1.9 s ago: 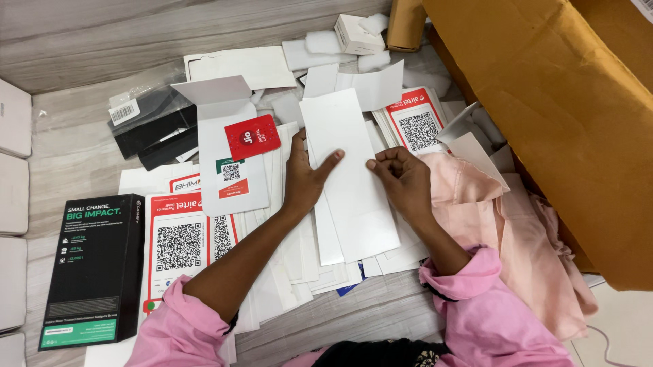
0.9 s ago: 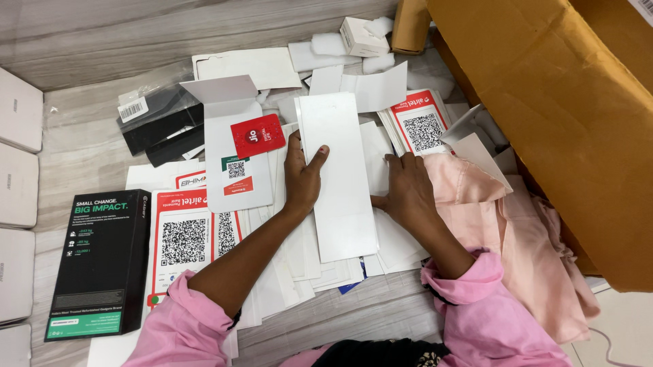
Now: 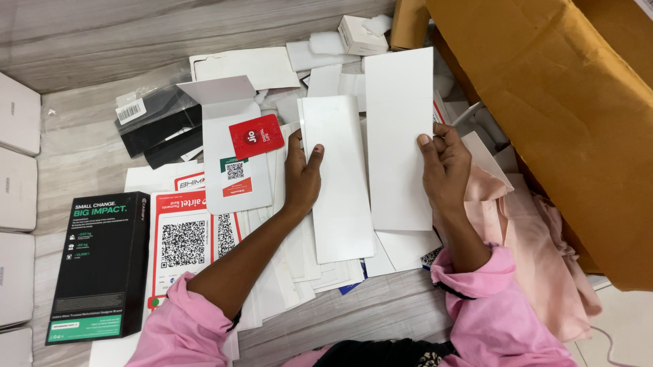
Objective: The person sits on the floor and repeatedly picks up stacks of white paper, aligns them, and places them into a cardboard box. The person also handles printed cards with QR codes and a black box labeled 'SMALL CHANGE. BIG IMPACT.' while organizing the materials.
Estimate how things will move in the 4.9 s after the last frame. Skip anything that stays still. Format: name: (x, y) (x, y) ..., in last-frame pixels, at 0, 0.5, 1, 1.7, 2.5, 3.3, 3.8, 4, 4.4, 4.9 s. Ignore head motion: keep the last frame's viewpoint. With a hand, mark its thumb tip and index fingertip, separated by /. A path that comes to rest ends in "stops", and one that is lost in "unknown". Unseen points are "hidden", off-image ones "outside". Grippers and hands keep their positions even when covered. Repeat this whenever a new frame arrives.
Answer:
stack of white paper sheets: (337, 179) (335, 181) (337, 183) (336, 182) (354, 151) (342, 121) (330, 156) stops
white paper sheet: (400, 140) (359, 167) (339, 182) (338, 183) hidden hidden hidden hidden hidden hidden
white paper sheet: (406, 245) (406, 245) (390, 197) (415, 162) (357, 152) (343, 122) hidden hidden hidden hidden
white paper sheet: hidden hidden hidden (388, 231) (388, 231) (388, 231) (386, 211) (388, 208) (388, 208) (423, 167)
left hand: (321, 144)/(311, 131) (328, 146)/(312, 131) (330, 152)/(313, 130) (327, 151)/(312, 128) (345, 145)/(326, 113) (338, 148)/(325, 126) (319, 150)/(316, 138) stops
right hand: (426, 134)/(428, 128) (384, 158)/(383, 145) (370, 204)/(391, 155) (429, 140)/(427, 138) (376, 169)/(385, 135) (395, 156)/(392, 151) (369, 209)/(396, 160) (367, 206)/(387, 169) (365, 206)/(388, 161) (441, 138)/(442, 138)

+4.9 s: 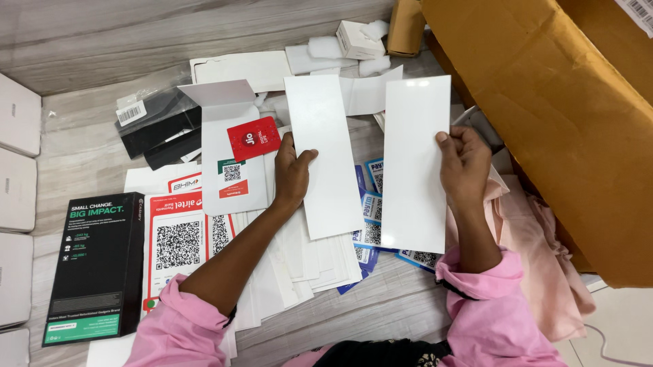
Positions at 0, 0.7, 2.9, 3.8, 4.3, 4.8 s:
stack of white paper sheets: (323, 156) (360, 165) outside outside outside outside
white paper sheet: (415, 164) (361, 167) hidden hidden hidden hidden
left hand: (314, 151)/(310, 137) (358, 164)/(346, 143) outside outside outside outside
right hand: (435, 137)/(436, 136) (369, 179)/(383, 148) outside outside outside outside

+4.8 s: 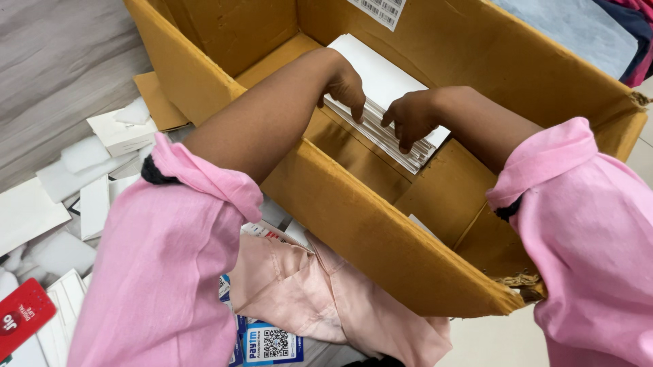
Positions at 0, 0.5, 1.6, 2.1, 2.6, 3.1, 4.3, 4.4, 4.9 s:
stack of white paper sheets: hidden hidden hidden (136, 350) (130, 358) (135, 360) outside stops
left hand: (359, 125)/(355, 99) (361, 123)/(356, 104) (53, 328)/(54, 305) outside outside/(77, 349) outside/(61, 358) outside/(40, 352) outside/(38, 353) outside/(34, 355)
right hand: (406, 153)/(382, 123) (402, 150)/(384, 124) (178, 322)/(146, 279) (124, 325)/(140, 306) (134, 325)/(131, 317) (134, 335)/(141, 304) (129, 330)/(136, 308) (131, 333)/(141, 306) (128, 324)/(134, 302)

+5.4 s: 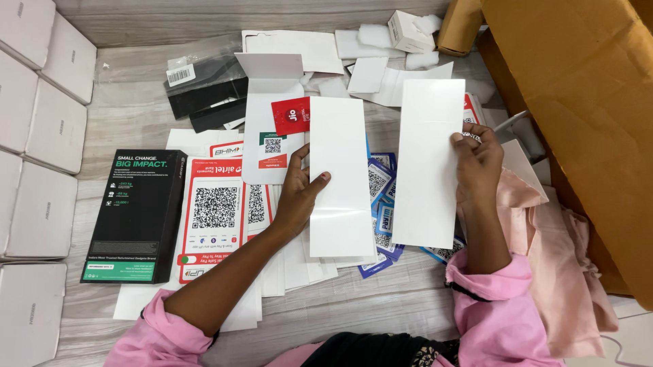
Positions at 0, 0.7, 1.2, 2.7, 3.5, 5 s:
stack of white paper sheets: (341, 176) (339, 175) (331, 174) (339, 183) (398, 162) (401, 173)
white paper sheet: (428, 163) (353, 175) (342, 178) (344, 183) hidden hidden
white paper sheet: hidden hidden hidden (411, 155) (405, 156) (404, 169)
left hand: (329, 175)/(313, 147) (326, 175)/(312, 142) (316, 171)/(308, 143) (321, 173)/(314, 149) (357, 205)/(352, 174) (340, 209)/(318, 173)
right hand: (455, 138)/(462, 129) (382, 166)/(378, 160) (363, 182)/(368, 173) (431, 145)/(438, 129) (413, 155)/(410, 144) (401, 167)/(400, 156)

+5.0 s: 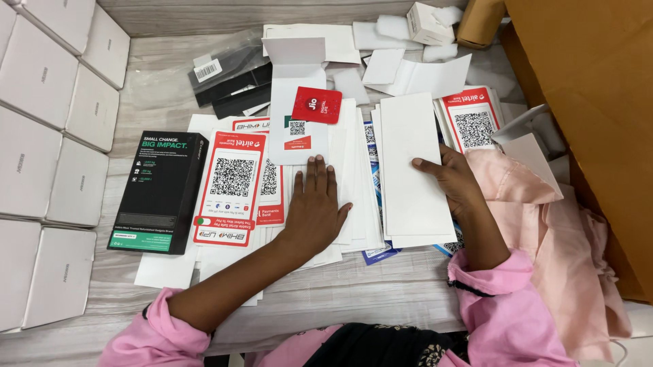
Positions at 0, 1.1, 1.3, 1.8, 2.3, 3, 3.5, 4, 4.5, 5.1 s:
stack of white paper sheets: (413, 170) (413, 167) (412, 168) (414, 165) (416, 165) (327, 161) (322, 161) (318, 162) stops
white paper sheet: hidden hidden hidden hidden hidden (379, 181) (386, 168) (390, 165) (369, 164) (322, 170)
red Jio card: (316, 105) (316, 105) (304, 107) (276, 105) stops
left hand: (350, 203)/(330, 167) (362, 208)/(344, 138) (362, 187)/(329, 139) (378, 219)/(361, 168) (378, 210)/(352, 142) (322, 167)/(315, 139) (318, 172)/(302, 138) (315, 170)/(299, 136) (324, 167)/(311, 143) (311, 162)/(297, 141)
right hand: (414, 164)/(413, 153) (415, 161)/(414, 146) (413, 162)/(414, 149) (417, 159)/(417, 142) (419, 158)/(421, 143) (375, 171)/(375, 150) (385, 190)/(405, 145) (377, 190)/(422, 143) (397, 159)/(388, 149) (354, 208)/(388, 150)

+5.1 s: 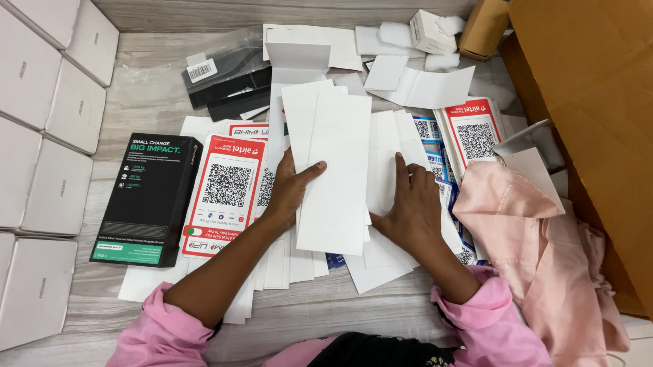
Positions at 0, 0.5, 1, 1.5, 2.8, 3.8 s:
stack of white paper sheets: (329, 168) (328, 168) (336, 174) (333, 175) (394, 153) (415, 140)
white paper sheet: (393, 190) (421, 163) (348, 180) (339, 178) hidden hidden
white paper sheet: hidden (421, 247) (421, 247) (416, 187) (394, 157) hidden
left hand: (325, 166)/(310, 144) (319, 162)/(310, 145) (339, 175)/(325, 150) (327, 168)/(319, 151) (379, 187)/(363, 149) (410, 145)/(383, 100)
right hand: (365, 214)/(403, 157) (441, 159)/(442, 154) (402, 177)/(383, 161) (403, 191)/(436, 162) (403, 181)/(418, 152) (360, 206)/(439, 162)

